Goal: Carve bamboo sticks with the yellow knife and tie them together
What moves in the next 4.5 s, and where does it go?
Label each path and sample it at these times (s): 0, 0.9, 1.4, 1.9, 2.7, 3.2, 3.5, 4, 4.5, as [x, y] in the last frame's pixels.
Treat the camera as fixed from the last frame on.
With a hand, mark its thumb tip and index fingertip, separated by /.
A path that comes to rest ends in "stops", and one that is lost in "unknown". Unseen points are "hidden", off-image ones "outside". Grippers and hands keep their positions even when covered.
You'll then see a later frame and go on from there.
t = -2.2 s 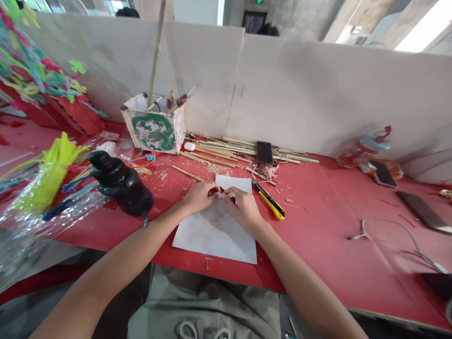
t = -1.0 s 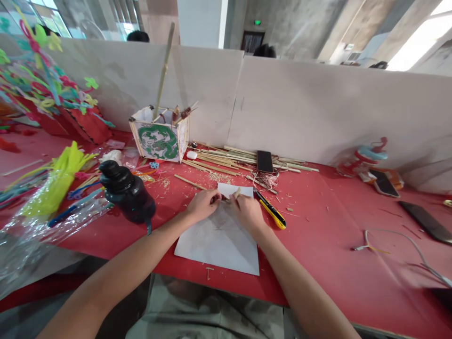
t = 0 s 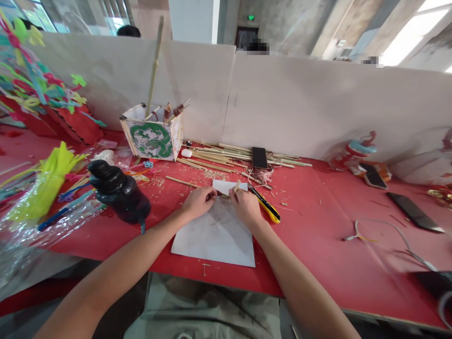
flat bamboo stick: [235, 189] [235, 188] [232, 191] [224, 195] [231, 190] [225, 193] [235, 188] stops
right hand: [228, 192]/[231, 199] [227, 193]/[230, 199] [226, 193]/[229, 199] [220, 198]/[223, 202] [224, 195]/[227, 200] [220, 197]/[223, 202] [227, 193]/[230, 199] stops

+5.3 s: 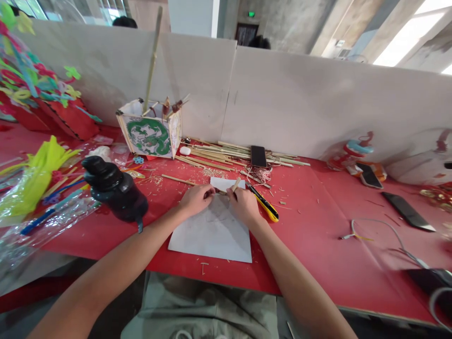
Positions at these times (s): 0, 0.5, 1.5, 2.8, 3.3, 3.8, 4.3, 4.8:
flat bamboo stick: [234, 186] [229, 190] [217, 201] [219, 196] [213, 197] [221, 197] [222, 195] [226, 193]
right hand: [226, 192]/[229, 198] [223, 194]/[224, 200] [216, 201]/[219, 204] [219, 201]/[223, 206] [217, 203]/[221, 206] [217, 203]/[221, 206] [218, 203]/[221, 205] [222, 200]/[225, 202]

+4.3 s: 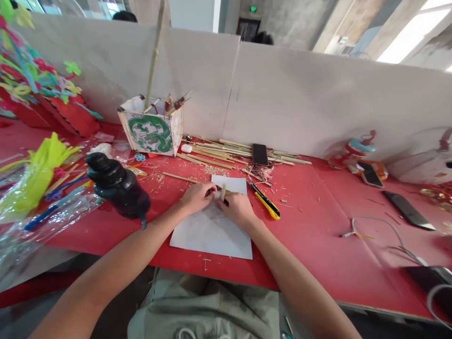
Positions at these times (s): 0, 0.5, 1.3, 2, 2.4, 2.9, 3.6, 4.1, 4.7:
flat bamboo stick: [223, 193] [228, 190] [219, 196] [226, 190] [234, 185] [220, 193] [219, 188] [222, 184] [224, 184]
left hand: [214, 192]/[216, 193] [214, 192]/[216, 193] [214, 193]/[216, 194] [215, 193]/[216, 194] [215, 191]/[217, 192] [217, 191]/[221, 184] [208, 181]/[206, 183] stops
right hand: [219, 200]/[223, 203] [223, 197]/[226, 199] [217, 202]/[220, 204] [224, 197]/[226, 198] [230, 193]/[232, 195] [218, 201]/[221, 202] [223, 194]/[222, 195] [231, 185]/[230, 189] [234, 184]/[234, 188]

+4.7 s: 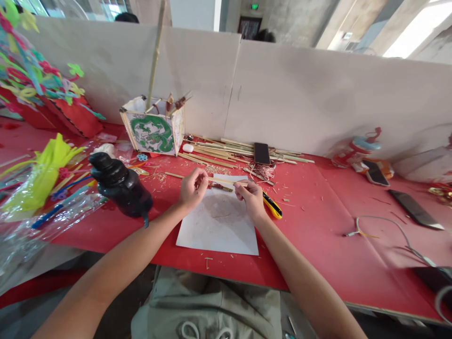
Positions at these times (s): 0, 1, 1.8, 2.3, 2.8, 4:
flat bamboo stick: [226, 184] [237, 187] [237, 187] [234, 194] [234, 188] [231, 189]
left hand: [208, 178]/[206, 180] [217, 196]/[217, 195] [217, 198]/[217, 197] [216, 199]/[216, 199] [217, 199]/[219, 198] [214, 200]/[220, 199]
right hand: [236, 183]/[236, 187] [239, 181]/[238, 186] [239, 181]/[238, 187] [235, 183]/[236, 192] [232, 187]/[232, 192] [229, 194]/[229, 198]

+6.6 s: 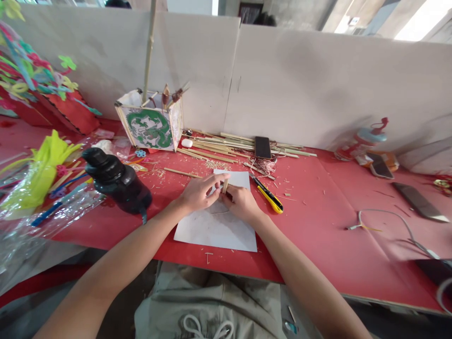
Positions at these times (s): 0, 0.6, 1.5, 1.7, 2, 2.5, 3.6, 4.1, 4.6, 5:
flat bamboo stick: [225, 187] [224, 187] [226, 184] [232, 181] [224, 188] [227, 185] [241, 180] stops
left hand: [217, 190]/[227, 176] [218, 188]/[225, 176] [215, 198]/[219, 195] stops
right hand: [223, 195]/[221, 195] [222, 197]/[221, 197] [224, 194]/[225, 196] [230, 189]/[231, 193] [225, 196]/[225, 199] [227, 193]/[228, 197] [235, 189]/[236, 193] stops

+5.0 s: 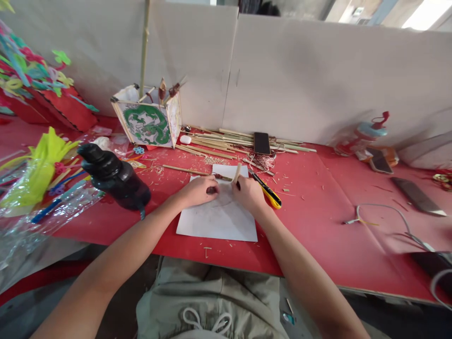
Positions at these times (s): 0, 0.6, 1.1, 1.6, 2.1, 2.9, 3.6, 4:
flat bamboo stick: [237, 175] [227, 184] [218, 188] [249, 171] [244, 173] [243, 176] stops
left hand: [216, 194]/[217, 194] [215, 194]/[219, 194] [215, 193]/[218, 193] [216, 189]/[221, 185] [220, 185]/[220, 182] [219, 182]/[218, 184] stops
right hand: [232, 185]/[234, 187] [228, 187]/[229, 190] [222, 189]/[223, 194] [233, 175]/[233, 179] [231, 176]/[230, 176] [225, 181]/[225, 180] [224, 183]/[224, 182] [224, 184]/[224, 184]

